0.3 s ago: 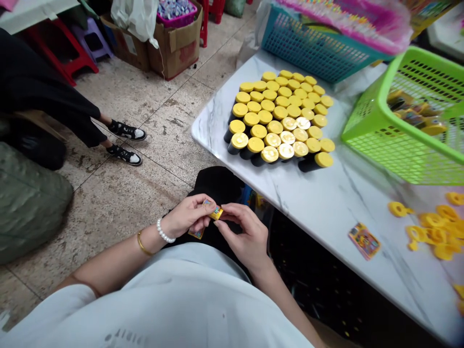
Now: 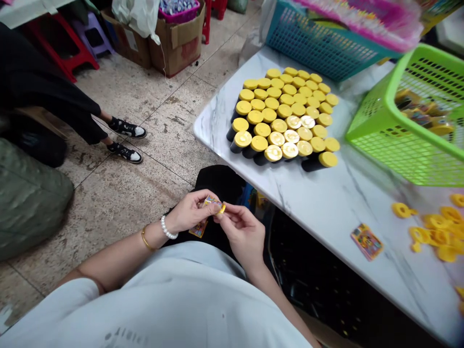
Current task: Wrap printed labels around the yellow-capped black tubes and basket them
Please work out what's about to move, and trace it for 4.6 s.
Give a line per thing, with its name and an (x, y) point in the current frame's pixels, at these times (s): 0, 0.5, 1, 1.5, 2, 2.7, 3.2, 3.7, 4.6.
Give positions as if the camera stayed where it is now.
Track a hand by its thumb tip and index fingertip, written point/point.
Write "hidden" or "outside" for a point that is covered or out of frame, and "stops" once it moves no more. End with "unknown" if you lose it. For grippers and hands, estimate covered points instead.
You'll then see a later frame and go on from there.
labelled yellow-capped black tube: (216, 206) (216, 227) outside hidden hidden hidden hidden hidden hidden
printed label sleeve: (199, 229) (199, 228) (200, 227) (208, 227) (224, 234) (218, 217) (218, 218) (210, 205) (202, 186)
left hand: (224, 207)/(219, 207) (223, 192)/(227, 204) (208, 214)/(201, 205) (221, 223)/(217, 226) (235, 215)/(230, 208) (211, 210)/(211, 216) (216, 215)/(213, 218) (213, 206)/(199, 198) (209, 185)/(193, 184)
right hand: (218, 215)/(221, 208) (217, 230)/(216, 219) (414, 154)/(394, 148) (222, 235)/(221, 222) (227, 228)/(227, 231) (223, 212)/(222, 227) (222, 213)/(220, 225) (217, 202)/(215, 212) (266, 160)/(266, 154)

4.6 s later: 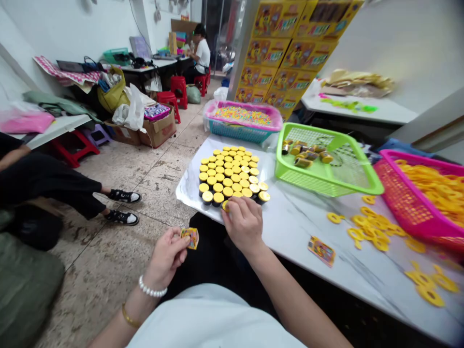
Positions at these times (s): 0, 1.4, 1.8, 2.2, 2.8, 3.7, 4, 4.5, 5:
yellow-capped black tube: (226, 207) (218, 235) (212, 234) (220, 238) (200, 246) (210, 258) (211, 255) hidden hidden
printed label sleeve: (190, 238) (204, 243) (198, 235) (207, 236) (194, 244) (209, 257) (210, 254) hidden hidden
left hand: (193, 236)/(183, 238) (202, 234)/(201, 240) (198, 231)/(197, 234) (206, 231)/(202, 238) (204, 245)/(201, 240) (210, 246)/(208, 253) (211, 245)/(208, 256) (214, 250)/(218, 254) (206, 252)/(206, 256)
right hand: (225, 210)/(224, 207) (216, 241)/(222, 232) (215, 233)/(217, 233) (217, 242)/(221, 233) (206, 252)/(204, 240) (215, 260)/(212, 249) (215, 258)/(213, 247) unknown

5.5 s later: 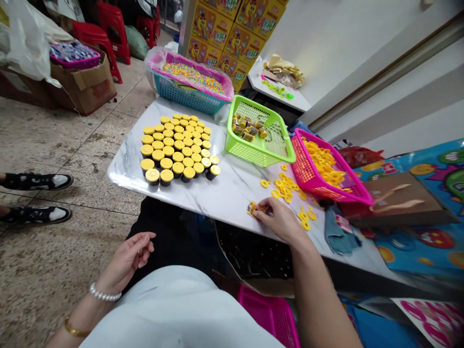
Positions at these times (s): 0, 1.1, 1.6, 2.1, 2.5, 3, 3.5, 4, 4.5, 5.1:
yellow-capped black tube: (214, 172) (214, 172) (214, 172) (214, 172) (214, 172) (214, 172) (214, 172) (211, 182) (187, 202) (184, 210)
printed label sleeve: (253, 209) (228, 190) (192, 210) (164, 227) (161, 230) (155, 228) (158, 232) (170, 210) (168, 205) (167, 211)
stack of printed labels: (254, 210) (228, 192) (231, 194) stops
left hand: (153, 236)/(155, 236) (153, 234)/(154, 236) (192, 216)/(188, 212) (158, 217)/(156, 224) (151, 231)/(156, 232) (150, 232)/(152, 233) (160, 229)/(160, 233) (168, 207)/(170, 207) (168, 203)/(168, 203) (166, 208)/(170, 210)
right hand: (254, 211)/(258, 208) (229, 193)/(229, 192) (195, 218)/(191, 216) (164, 221)/(170, 236) (165, 222)/(169, 240) (159, 226)/(167, 244) (189, 198)/(189, 204) (208, 183)/(216, 173) (186, 204)/(189, 195) (178, 212)/(185, 207)

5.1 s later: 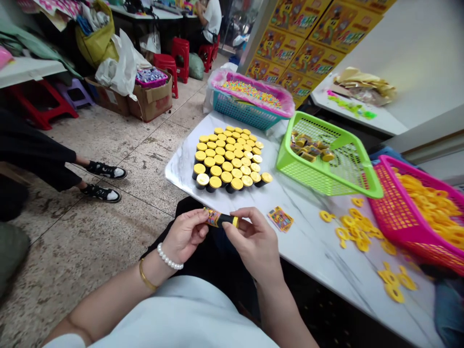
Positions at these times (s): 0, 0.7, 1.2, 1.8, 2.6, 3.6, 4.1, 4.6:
yellow-capped black tube: (227, 220) (230, 222) (219, 226) (202, 230) (200, 235) (214, 251) hidden hidden
printed label sleeve: (212, 217) (207, 218) (207, 222) (199, 229) (198, 234) (213, 249) hidden hidden
left hand: (212, 214)/(213, 217) (209, 214)/(206, 217) (205, 217)/(203, 221) (211, 233)/(206, 225) (204, 229)/(202, 231) (219, 230)/(217, 247) (215, 234)/(220, 236) (213, 243)/(211, 244)
right hand: (224, 221)/(230, 218) (231, 223)/(233, 215) (218, 231)/(223, 222) (207, 237)/(210, 221) (204, 246)/(206, 237) (220, 250)/(219, 248) (320, 163)/(339, 147) (276, 194)/(275, 182)

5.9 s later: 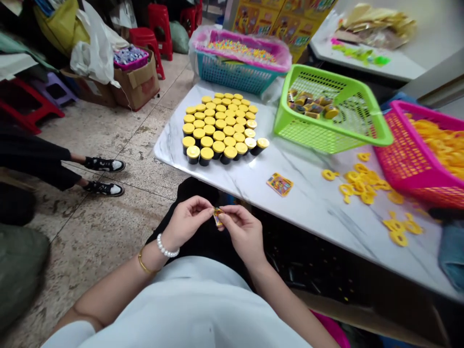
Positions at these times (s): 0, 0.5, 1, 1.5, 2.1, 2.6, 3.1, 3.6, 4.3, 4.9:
yellow-capped black tube: (260, 146) (260, 146) (260, 146) (260, 146) (260, 146) (260, 146) (260, 146) (260, 146) (263, 147) (232, 191)
printed label sleeve: (218, 218) (207, 220) (207, 225) (205, 233) (203, 233) (213, 213) (204, 223) (200, 225) (218, 196) (213, 194)
left hand: (217, 210)/(212, 212) (206, 215)/(205, 208) (199, 221)/(198, 223) (199, 233)/(198, 233) (200, 235)/(199, 234) (199, 222)/(203, 228) (193, 217)/(196, 223) (199, 219)/(201, 224) (212, 196)/(215, 194) (210, 191)/(210, 191)
right hand: (219, 213)/(220, 206) (206, 216)/(203, 219) (205, 220)/(201, 231) (203, 231)/(208, 250) (202, 233)/(204, 249) (215, 212)/(223, 230) (205, 219)/(214, 238) (242, 168)/(241, 171) (259, 150)/(266, 145) (231, 192)/(234, 186)

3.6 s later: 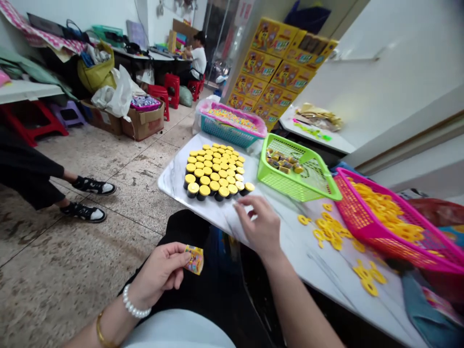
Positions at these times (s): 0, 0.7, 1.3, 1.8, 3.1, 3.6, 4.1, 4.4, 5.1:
yellow-capped black tube: (247, 189) (251, 190) (225, 226) (220, 233) (197, 248) (195, 259) (200, 255) (205, 248) (205, 250)
printed label sleeve: (194, 259) (212, 230) (208, 227) (210, 232) (193, 247) (192, 256) (199, 247) (205, 242) (205, 246)
left hand: (194, 251)/(194, 258) (207, 229)/(210, 227) (206, 224)/(206, 224) (202, 226)/(204, 228) (202, 243)/(200, 247) (196, 234)/(199, 252) (201, 241)/(200, 256) (204, 236)/(201, 252) (207, 234)/(207, 248)
right hand: (235, 206)/(234, 208) (248, 192)/(253, 188) (225, 226)/(228, 221) (219, 235)/(227, 230) (199, 257)/(202, 247) (201, 259)/(202, 256) (202, 260)/(202, 255) (207, 253)/(209, 254) (209, 255)/(208, 252)

